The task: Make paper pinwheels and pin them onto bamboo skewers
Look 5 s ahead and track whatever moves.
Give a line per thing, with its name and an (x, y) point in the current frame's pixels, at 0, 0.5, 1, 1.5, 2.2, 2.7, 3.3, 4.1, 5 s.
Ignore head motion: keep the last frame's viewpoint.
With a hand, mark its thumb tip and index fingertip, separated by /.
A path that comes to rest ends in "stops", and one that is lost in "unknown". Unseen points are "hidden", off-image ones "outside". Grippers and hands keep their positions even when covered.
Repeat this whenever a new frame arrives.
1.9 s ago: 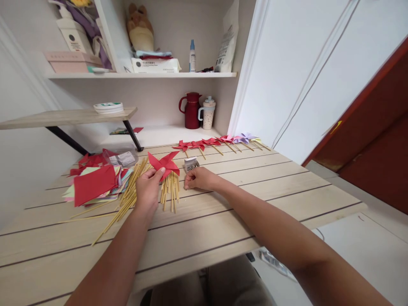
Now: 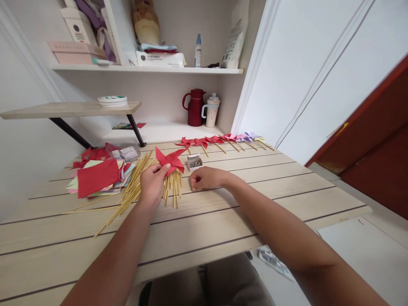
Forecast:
red paper pinwheel: (170, 161) (172, 160) (173, 161) (175, 163) (176, 164) (181, 165) (183, 165) (185, 164) (178, 163)
left hand: (171, 165)/(170, 168) (173, 165)/(171, 168) (175, 166)/(172, 168) (176, 166)/(174, 168) (178, 166)/(175, 167) (180, 168)/(179, 168) (183, 169)/(181, 171) (184, 169)/(181, 167) (178, 166)/(177, 164)
right hand: (194, 192)/(194, 191) (192, 190)/(193, 188) (192, 187)/(192, 186) (191, 183)/(192, 184) (190, 164)/(189, 154) (184, 170)/(184, 165) (184, 169)/(186, 168) (186, 167)/(186, 167) (185, 165)/(187, 163)

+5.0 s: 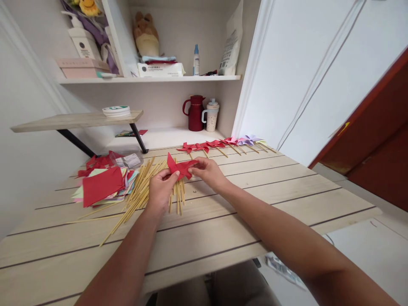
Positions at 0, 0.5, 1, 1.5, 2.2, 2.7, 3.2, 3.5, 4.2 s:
small metal pin: (194, 191) hidden hidden hidden hidden (190, 177) (190, 175) stops
right hand: (188, 170)/(189, 169) (195, 188)/(195, 187) (197, 194)/(197, 191) (197, 193)/(196, 192) (196, 192)/(194, 194) (189, 177)/(191, 177) (189, 175)/(192, 178) stops

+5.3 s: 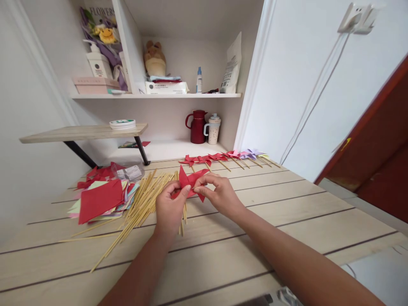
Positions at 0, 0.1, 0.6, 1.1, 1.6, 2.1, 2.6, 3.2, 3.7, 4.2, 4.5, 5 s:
right hand: (195, 188)/(196, 193) (195, 188)/(197, 193) (195, 186)/(198, 192) (193, 185)/(205, 185) (193, 185)/(193, 170) (195, 186)/(195, 186) (193, 183)/(197, 188) (195, 186)/(195, 185) (194, 185)/(196, 187) (193, 181)/(197, 186) (192, 183)/(197, 187) (192, 184)/(192, 171)

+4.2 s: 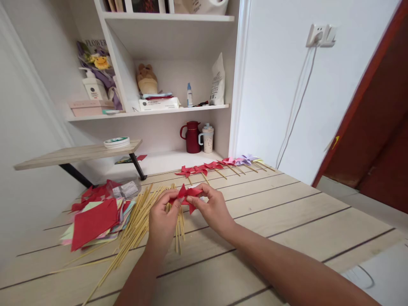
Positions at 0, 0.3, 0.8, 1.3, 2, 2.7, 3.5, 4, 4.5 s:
red paper pinwheel: (186, 196) (186, 198) (187, 198) (188, 201) (186, 199) (188, 199) (196, 203) (192, 203) (191, 202)
left hand: (181, 197)/(183, 197) (180, 198)/(181, 197) (180, 199)/(182, 203) (176, 203)/(184, 205) (181, 197)/(181, 199) (182, 199)/(184, 202) (181, 204)/(190, 205) (181, 203)/(188, 203) (181, 204)/(187, 203)
right hand: (187, 195)/(192, 200) (187, 197)/(191, 200) (187, 198)/(186, 185) (194, 201)/(190, 201) (186, 198)/(189, 201) (188, 198)/(193, 202) (193, 199)/(192, 197) (193, 199)/(192, 203) (193, 197)/(193, 201)

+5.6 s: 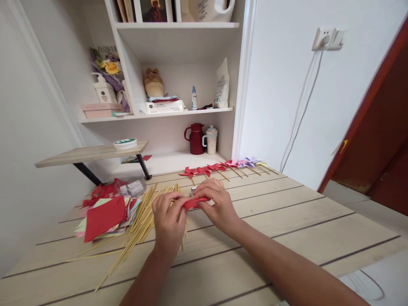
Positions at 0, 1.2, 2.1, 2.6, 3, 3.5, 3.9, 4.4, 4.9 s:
red paper pinwheel: (194, 203) (203, 190) stops
left hand: (183, 201)/(189, 198) (148, 199)/(152, 199) (160, 210)/(159, 210) (155, 206)/(157, 208) (160, 207)/(159, 208) (160, 210)/(159, 210) (160, 210)/(160, 202) (163, 211)/(162, 215) (158, 205)/(161, 206)
right hand: (196, 197)/(193, 201) (205, 187)/(209, 189) (203, 189)/(207, 190) (203, 189)/(207, 190) (204, 189)/(209, 191) stops

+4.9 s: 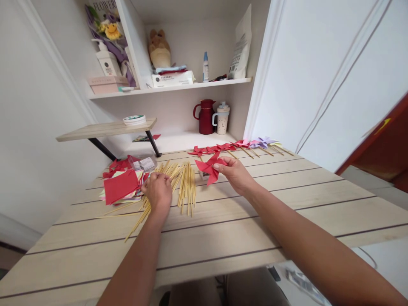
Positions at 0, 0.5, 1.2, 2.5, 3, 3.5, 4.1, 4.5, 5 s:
red paper pinwheel: (210, 167) (209, 169) (213, 178) (212, 185) (217, 170) (218, 164) (211, 177) (216, 180) (217, 181)
short bamboo skewer: hidden (166, 167) (192, 163) (179, 161) (172, 170) (174, 167) (194, 182) (200, 184) (197, 187)
left hand: (168, 179)/(170, 180) (164, 174)/(168, 174) (188, 174)/(189, 171) (181, 166)/(186, 174) (173, 167)/(174, 168) (177, 166)/(179, 170) (188, 171)/(183, 186) (200, 181)/(190, 198) (201, 182)/(191, 204)
right hand: (212, 166)/(218, 168) (211, 167)/(214, 169) (217, 172)/(214, 174) (220, 176)/(215, 179) (222, 166)/(220, 167) (221, 162)/(222, 162) (219, 170)/(216, 174) (224, 172)/(219, 176) (226, 172)/(221, 175)

